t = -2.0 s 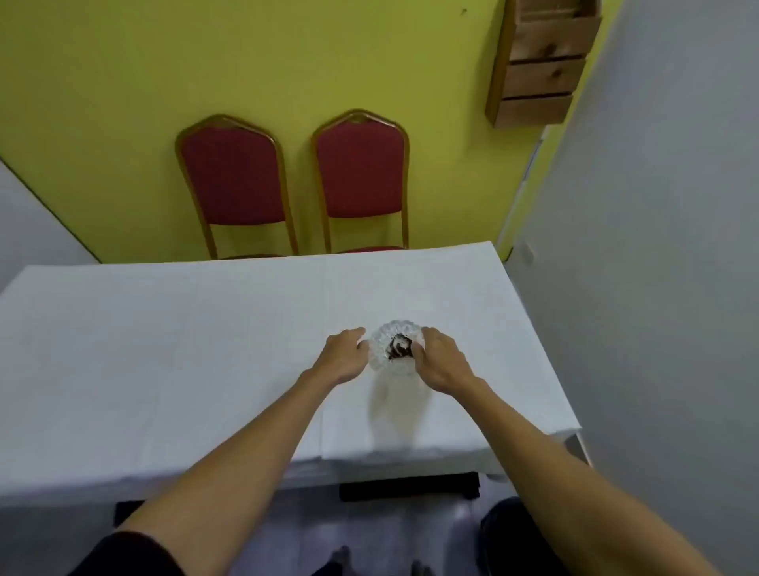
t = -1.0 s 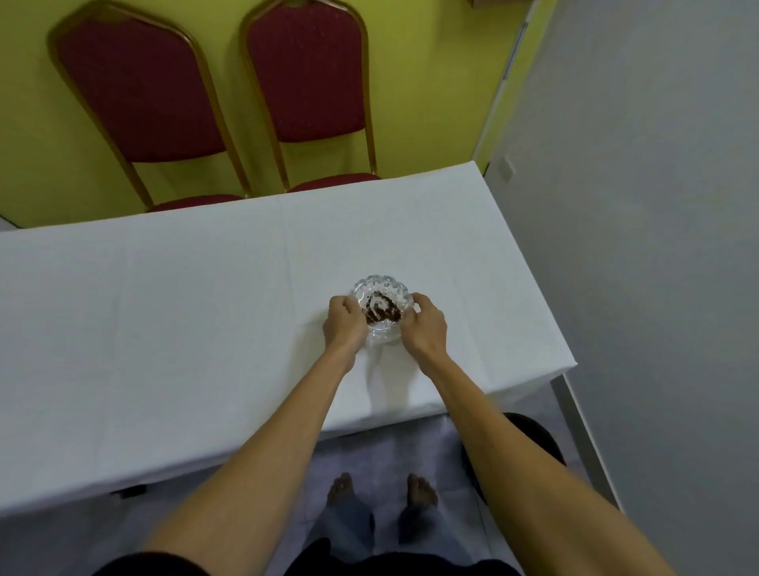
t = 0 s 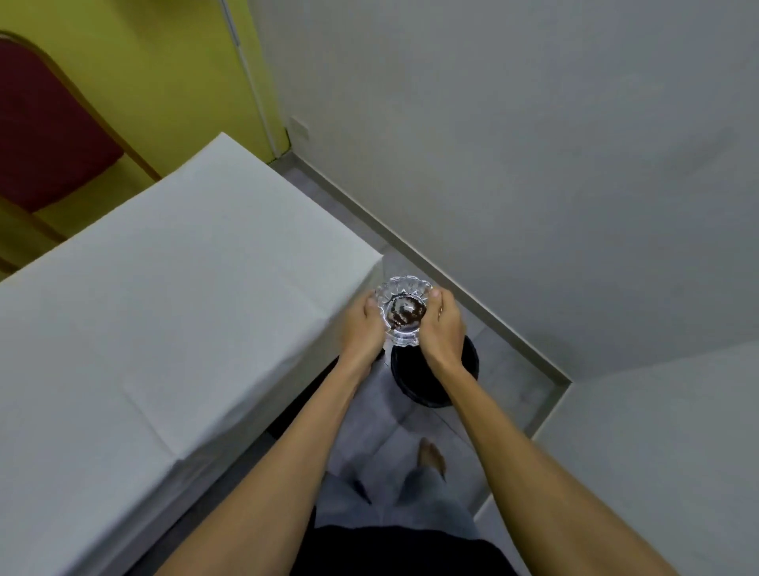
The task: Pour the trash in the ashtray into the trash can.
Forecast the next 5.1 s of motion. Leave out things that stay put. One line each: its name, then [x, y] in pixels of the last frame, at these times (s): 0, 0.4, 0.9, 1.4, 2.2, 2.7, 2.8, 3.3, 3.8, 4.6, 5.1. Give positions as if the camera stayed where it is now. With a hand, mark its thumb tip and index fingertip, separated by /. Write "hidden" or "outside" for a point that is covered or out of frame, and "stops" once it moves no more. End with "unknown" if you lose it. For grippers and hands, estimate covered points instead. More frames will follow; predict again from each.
clear glass ashtray: [406, 310] [453, 337] [439, 359] [434, 370] [437, 364] [443, 371] [445, 372] [444, 378] [437, 371] [435, 367] [451, 368]
brown trash scraps: [404, 312] [466, 328] [445, 348] [435, 360] [435, 356] [422, 358] stops
left hand: [370, 298]/[382, 292] [424, 326]/[433, 327] [420, 353]/[428, 350] [404, 367]/[398, 349] [401, 375]/[406, 349] [403, 373]/[409, 348] [403, 373]/[409, 348] [402, 378]/[408, 353] [398, 373]/[402, 348] [396, 372]/[399, 347] [400, 376]/[407, 350]
right hand: [439, 292]/[424, 303] [480, 322]/[466, 324] [459, 348]/[451, 346] [449, 357]/[445, 355] [439, 344]/[435, 346] [447, 353]/[448, 359] [448, 355]/[448, 360] [447, 360]/[448, 366] [447, 358]/[444, 355] [441, 349]/[437, 346] [443, 350]/[443, 359]

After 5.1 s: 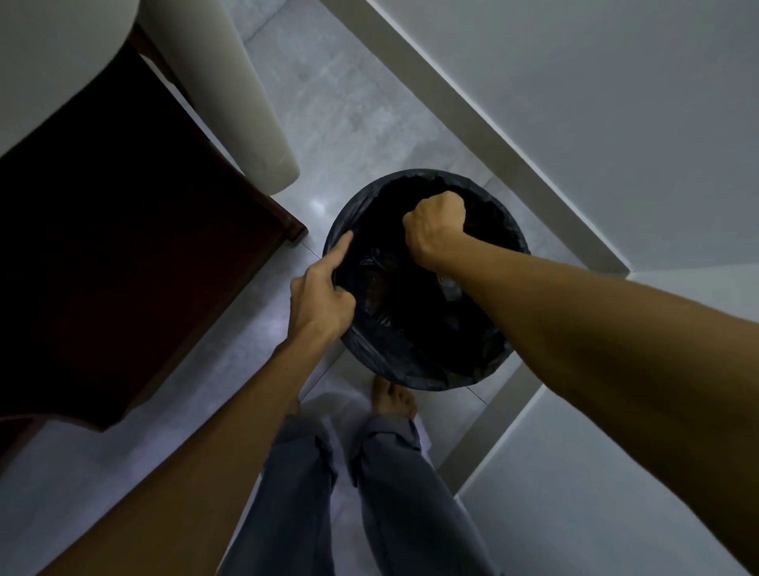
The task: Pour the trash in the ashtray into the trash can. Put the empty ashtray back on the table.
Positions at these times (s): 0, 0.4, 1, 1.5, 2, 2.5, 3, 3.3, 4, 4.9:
clear glass ashtray: [446, 268] [442, 288] [460, 298] [427, 293] [412, 277] [412, 276] [548, 303] hidden hidden hidden
left hand: [327, 294]/[342, 230] [333, 294]/[345, 231] [330, 303]/[341, 242] [322, 301]/[324, 242] [314, 297]/[318, 237] [318, 297]/[314, 243] [460, 251]/[426, 184] unknown
right hand: [428, 226]/[427, 247] [434, 254]/[433, 258] [450, 267]/[447, 258] [433, 250]/[422, 252] [438, 240]/[430, 240] [450, 240]/[436, 236] [717, 240]/[614, 215] unknown

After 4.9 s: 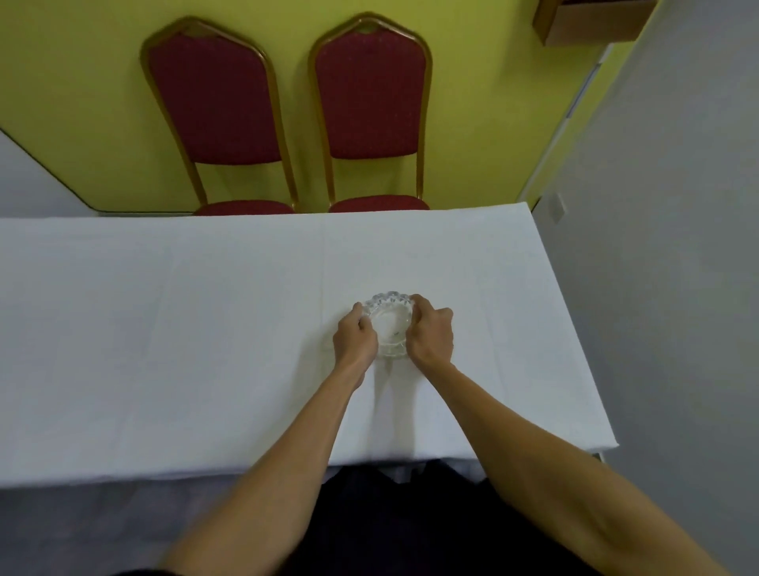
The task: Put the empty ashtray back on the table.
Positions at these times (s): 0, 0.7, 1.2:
left hand: [357, 321]/[357, 317] [368, 315]/[363, 299] [376, 304]/[371, 298]
right hand: [417, 308]/[411, 299] [423, 309]/[417, 296] [425, 305]/[420, 282]

